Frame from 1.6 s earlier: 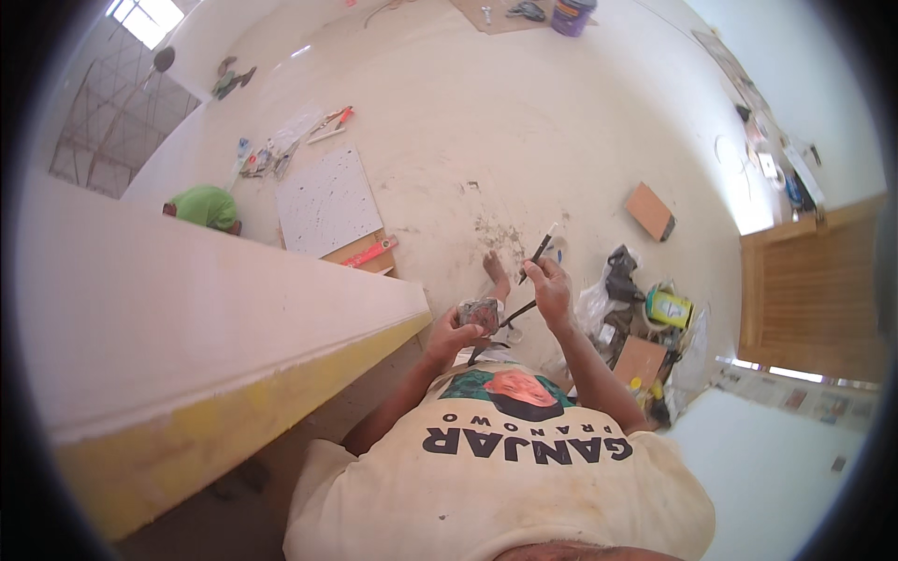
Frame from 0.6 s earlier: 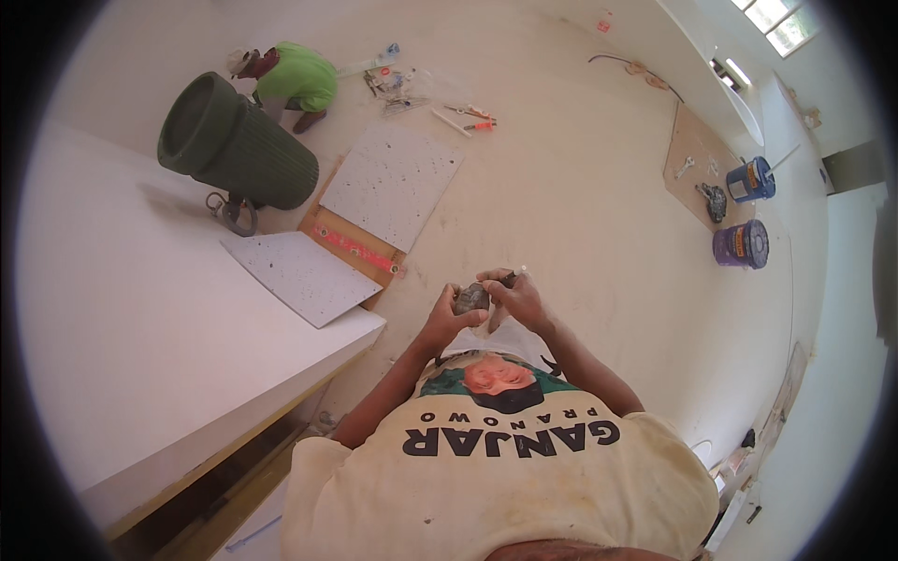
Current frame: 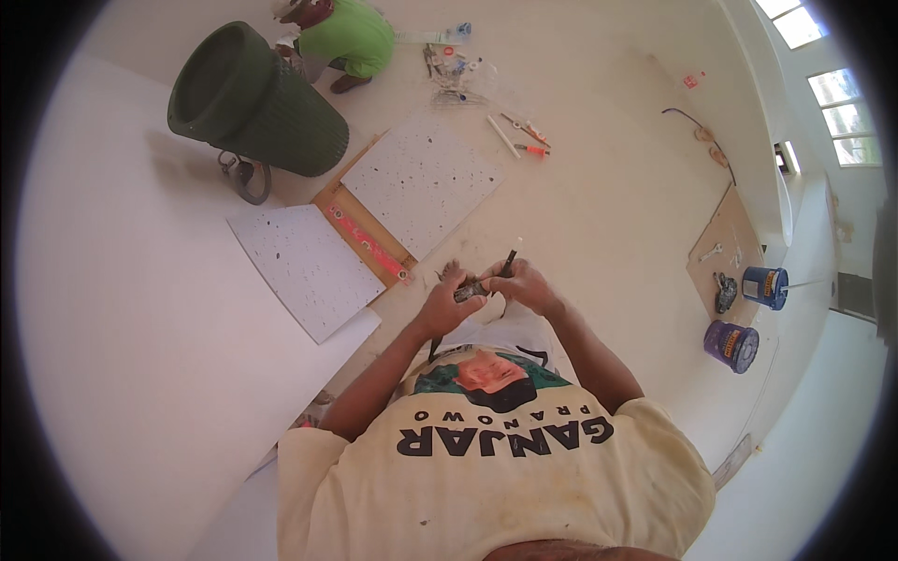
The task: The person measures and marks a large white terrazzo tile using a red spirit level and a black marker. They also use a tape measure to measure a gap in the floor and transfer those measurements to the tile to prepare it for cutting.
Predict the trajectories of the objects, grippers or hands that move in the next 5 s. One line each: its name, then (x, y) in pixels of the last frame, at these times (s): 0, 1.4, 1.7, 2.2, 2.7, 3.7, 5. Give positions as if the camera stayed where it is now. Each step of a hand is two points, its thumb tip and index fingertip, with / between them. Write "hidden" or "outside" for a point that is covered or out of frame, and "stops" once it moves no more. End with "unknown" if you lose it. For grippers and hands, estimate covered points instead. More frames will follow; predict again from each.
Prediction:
tape measure: (467, 290) (405, 174) (416, 170) (420, 163) (402, 149) (393, 141) (395, 143)
black marker: (507, 265) (489, 210) (484, 218) (483, 214) (485, 215) (447, 140) (414, 139)
left hand: (481, 302)/(476, 286) (408, 174)/(404, 171) (417, 172)/(414, 170) (421, 166)/(418, 162) (404, 151)/(399, 145) (395, 141)/(390, 133) (395, 141)/(393, 133)
right hand: (489, 284)/(486, 284) (483, 211)/(482, 216) (477, 220)/(478, 224) (476, 214)/(477, 220) (479, 217)/(480, 222) (442, 146)/(442, 146) (406, 144)/(408, 142)

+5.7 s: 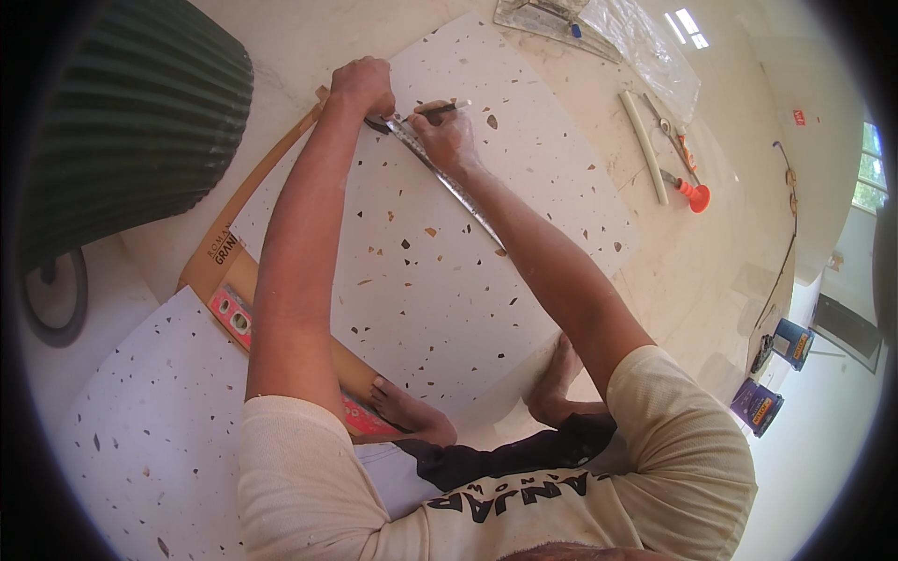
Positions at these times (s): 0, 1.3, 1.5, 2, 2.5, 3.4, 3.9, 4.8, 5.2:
tape measure: (382, 114) (382, 113) (381, 113) (378, 112) (375, 110) (236, 212) (256, 225) (246, 235) (240, 235)
black marker: (438, 109) (441, 108) (463, 105) (512, 126) (538, 136) (465, 188) (431, 228) (331, 234) (301, 233)
left hand: (381, 110)/(374, 85) (382, 111)/(377, 86) (382, 110)/(377, 84) (380, 109)/(374, 83) (378, 112)/(371, 86) (245, 227)/(236, 204) (263, 238)/(254, 217) (248, 237)/(237, 219) (242, 234)/(234, 217)
right hand: (413, 119)/(417, 116) (415, 110)/(421, 114) (433, 105)/(437, 110) (490, 119)/(488, 129) (514, 128)/(511, 134) (440, 191)/(441, 197) (408, 237)/(415, 240) (309, 250)/(315, 246) (285, 250)/(289, 245)

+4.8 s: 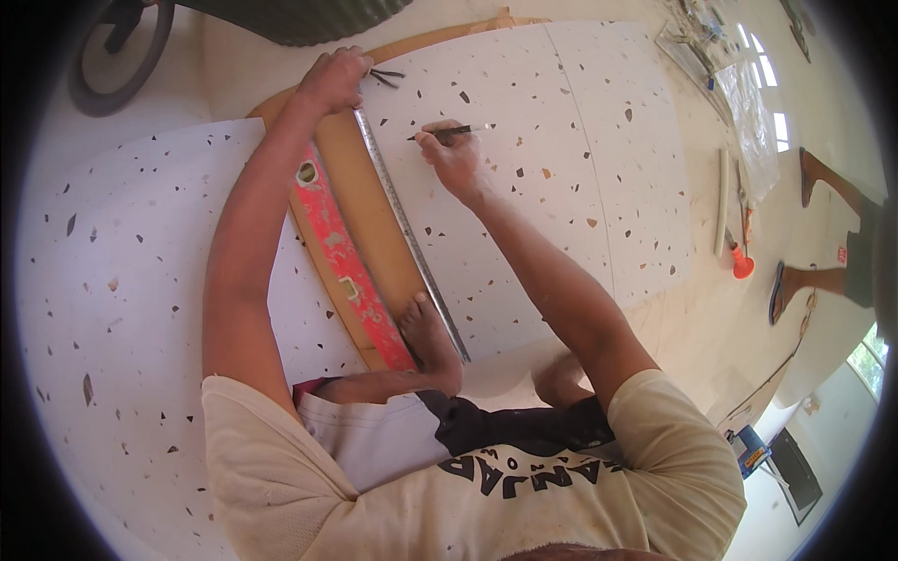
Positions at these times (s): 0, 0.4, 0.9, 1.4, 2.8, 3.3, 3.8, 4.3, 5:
tape measure: (355, 95) (346, 93) (351, 96) (349, 97) (350, 96) (346, 95) (326, 150) (286, 126) (283, 125)
black marker: (449, 132) (415, 119) (399, 121) (397, 123) (399, 121) (429, 122) (477, 129) (524, 128) (556, 131)
left hand: (356, 99)/(355, 76) (350, 94)/(352, 73) (350, 78)/(359, 72) (347, 79)/(355, 74) (349, 78)/(356, 76) (345, 93)/(351, 80) (339, 169)/(338, 133) (302, 121)/(274, 103) (362, 245)/(322, 233)
right hand: (421, 135)/(425, 136) (391, 126)/(395, 125) (380, 128)/(385, 126) (379, 129)/(384, 129) (379, 124)/(387, 128) (402, 124)/(408, 128) (452, 128)/(453, 133) (497, 125)/(496, 129) (535, 124)/(531, 130)

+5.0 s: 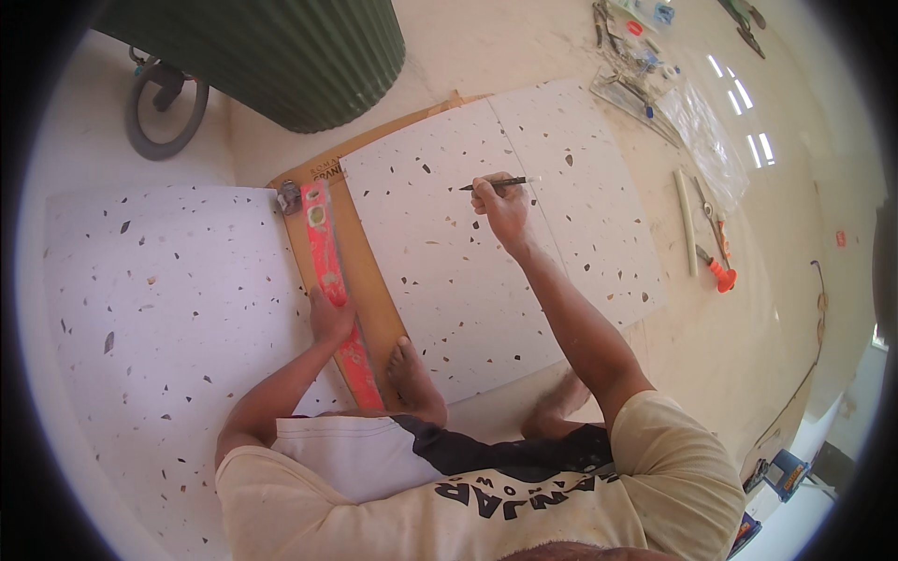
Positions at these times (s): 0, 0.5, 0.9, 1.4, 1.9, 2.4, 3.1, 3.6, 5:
black marker: (498, 184) (548, 164) (567, 176) (558, 182) (530, 120) (514, 115) stops
red spirit level: (335, 302) (384, 165) (437, 133) (442, 139) (433, 144) stops
left hand: (355, 297)/(323, 287) (400, 170)/(381, 126) (456, 143)/(454, 117) (461, 148)/(455, 125) (357, 196)/(357, 157) (346, 207)/(343, 169) stops
right hand: (478, 181)/(479, 187) (531, 155)/(527, 161) (551, 164)/(546, 170) (545, 171)/(540, 177) (521, 127)/(525, 103) (522, 122)/(506, 105) stops

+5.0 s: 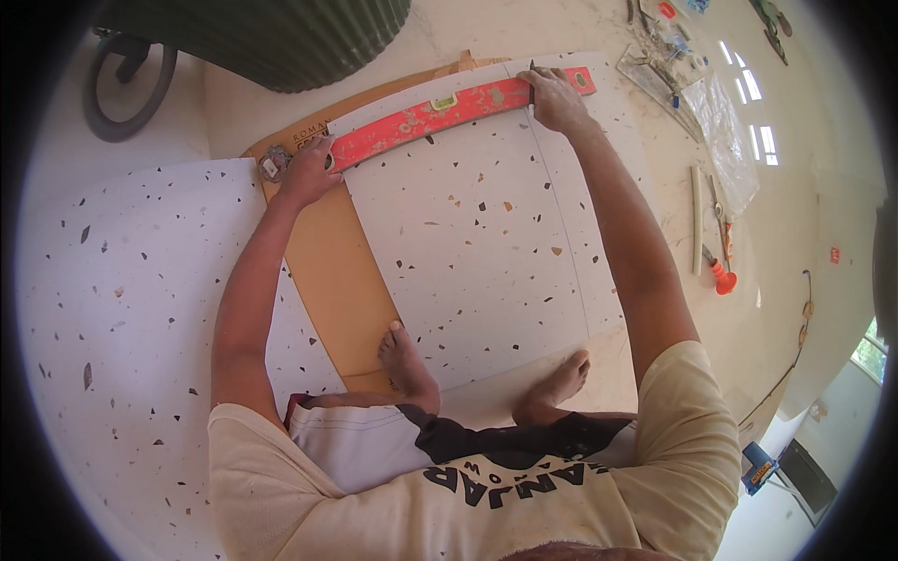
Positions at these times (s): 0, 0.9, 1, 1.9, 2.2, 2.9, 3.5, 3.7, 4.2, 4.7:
black marker: (532, 86) (532, 87) (532, 87) (539, 86) (431, 161) (373, 177) (385, 175) (376, 175) (383, 168) (419, 156)
left hand: (337, 176)/(330, 135) (392, 138)/(391, 108) (402, 137)/(406, 110) (398, 124)/(440, 104) (399, 121)/(444, 107) (404, 131)/(445, 109) (403, 125)/(444, 107) stops

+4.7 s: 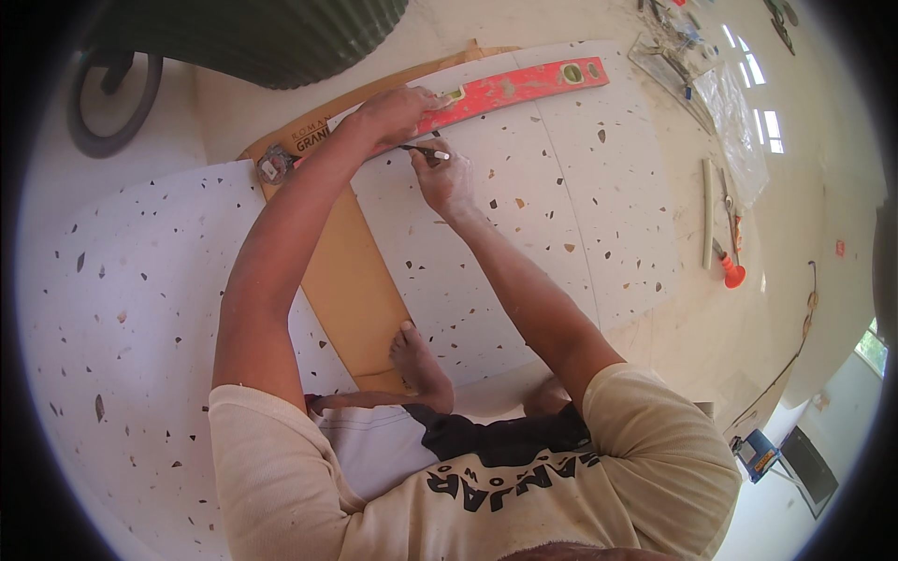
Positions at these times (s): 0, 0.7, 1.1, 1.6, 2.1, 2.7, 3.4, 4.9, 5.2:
black marker: (424, 151) (469, 135) (450, 148) (451, 143) (525, 112) (499, 130) (549, 114) (501, 130) (454, 146)
right hand: (411, 154)/(418, 148) (458, 136)/(466, 130) (446, 149)/(452, 142) (441, 142)/(450, 139) (516, 107)/(521, 109) (495, 124)/(502, 124) (540, 107)/(544, 111) (495, 135)/(494, 125) (453, 149)/(451, 140)

